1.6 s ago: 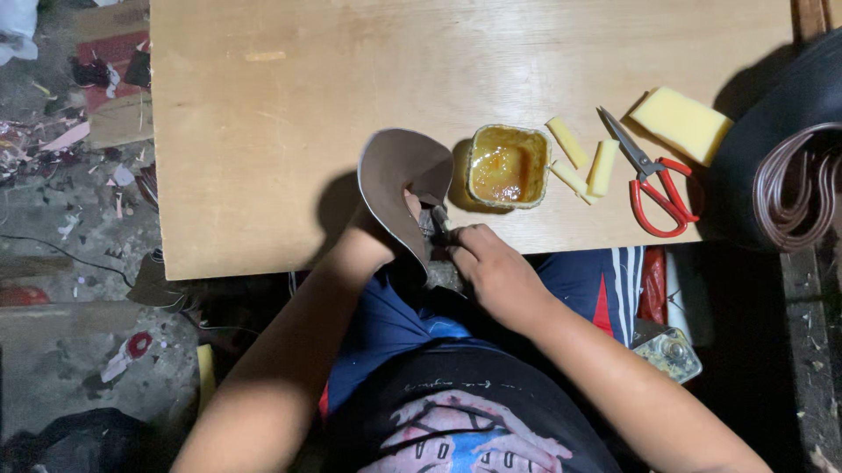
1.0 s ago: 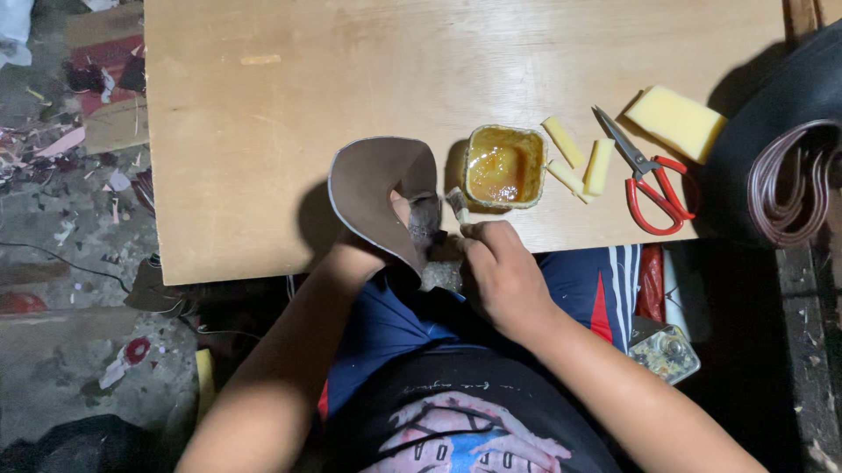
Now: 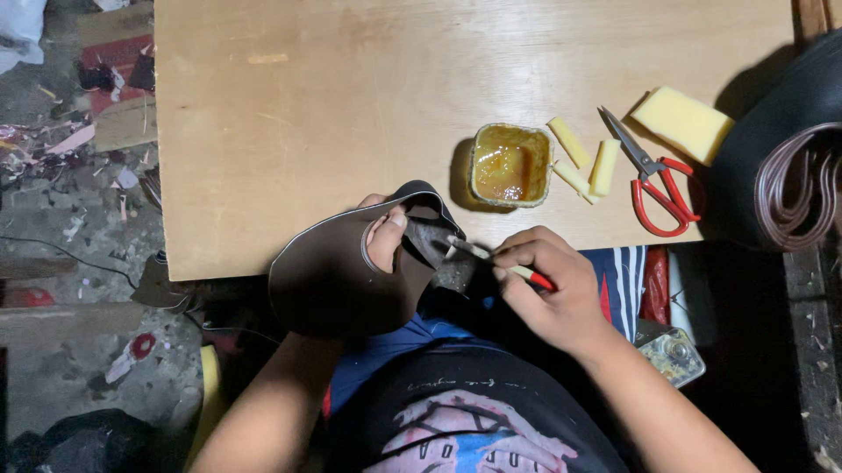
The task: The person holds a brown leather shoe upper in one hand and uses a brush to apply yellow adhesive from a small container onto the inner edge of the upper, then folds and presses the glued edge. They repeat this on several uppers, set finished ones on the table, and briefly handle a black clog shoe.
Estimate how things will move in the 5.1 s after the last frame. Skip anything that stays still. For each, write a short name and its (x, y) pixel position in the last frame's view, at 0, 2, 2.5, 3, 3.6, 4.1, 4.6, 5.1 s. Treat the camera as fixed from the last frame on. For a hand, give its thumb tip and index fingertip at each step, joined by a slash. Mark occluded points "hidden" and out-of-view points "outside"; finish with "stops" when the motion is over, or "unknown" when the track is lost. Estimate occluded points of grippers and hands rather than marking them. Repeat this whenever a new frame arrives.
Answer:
brown and black leather shoe upper: (358, 267) (222, 38) stops
brown and black leather shoe upper: (783, 131) (783, 131) (783, 131) (783, 131) (783, 131) (816, 127) (728, 160) (370, 274)
red-handled glue brush: (500, 261) hidden hidden hidden hidden hidden (792, 365) (523, 252)
left hand: (394, 225)/(401, 229) (333, 234)/(327, 228) (328, 230)/(320, 225) (315, 233)/(320, 238) (346, 236)/(327, 209) (310, 225)/(319, 239) (374, 232)/(378, 215) (415, 278)/(435, 217)

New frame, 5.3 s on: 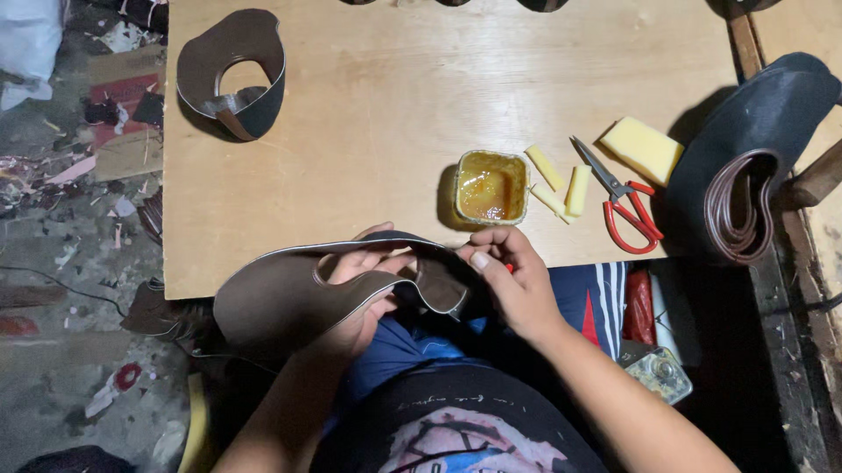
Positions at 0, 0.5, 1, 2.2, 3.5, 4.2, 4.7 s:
brown and black leather shoe upper: (345, 292) (328, 289) (376, 323) (332, 277) (338, 287) (329, 284) (327, 281)
red-handled glue brush: (508, 267) (509, 257) (476, 259) (516, 193) (431, 243) (423, 246) (418, 245)
left hand: (388, 269)/(392, 230) (350, 260)/(390, 263) (415, 286)/(415, 264) (379, 246)/(391, 228) (369, 251)/(382, 221) (374, 263)/(397, 222) (371, 264)/(394, 232)
right hand: (474, 262)/(474, 241) (469, 255)/(474, 230) (443, 263)/(445, 242) (506, 199)/(514, 185) (432, 252)/(429, 245) (419, 253)/(417, 242) (408, 256)/(407, 242)

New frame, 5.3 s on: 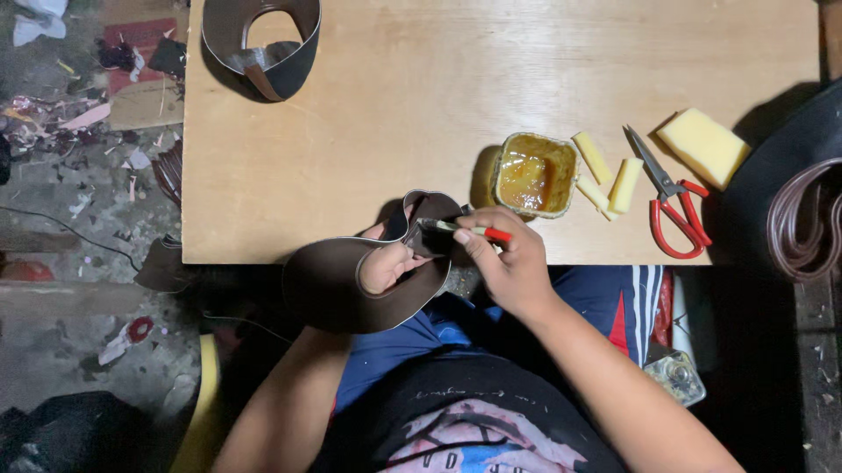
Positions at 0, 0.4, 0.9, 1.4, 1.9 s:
brown and black leather shoe upper: (368, 267) (369, 275) (372, 281) (356, 267) (354, 248)
red-handled glue brush: (468, 230) (458, 243) (459, 264) (506, 231) (618, 175)
left hand: (408, 250)/(424, 204) (414, 238)/(423, 207) (407, 230)/(415, 201) (407, 244)/(424, 209) (404, 239)/(431, 207)
right hand: (463, 236)/(465, 227) (447, 254)/(447, 239) (455, 273)/(453, 259) (507, 237)/(508, 229) (588, 188)/(595, 177)

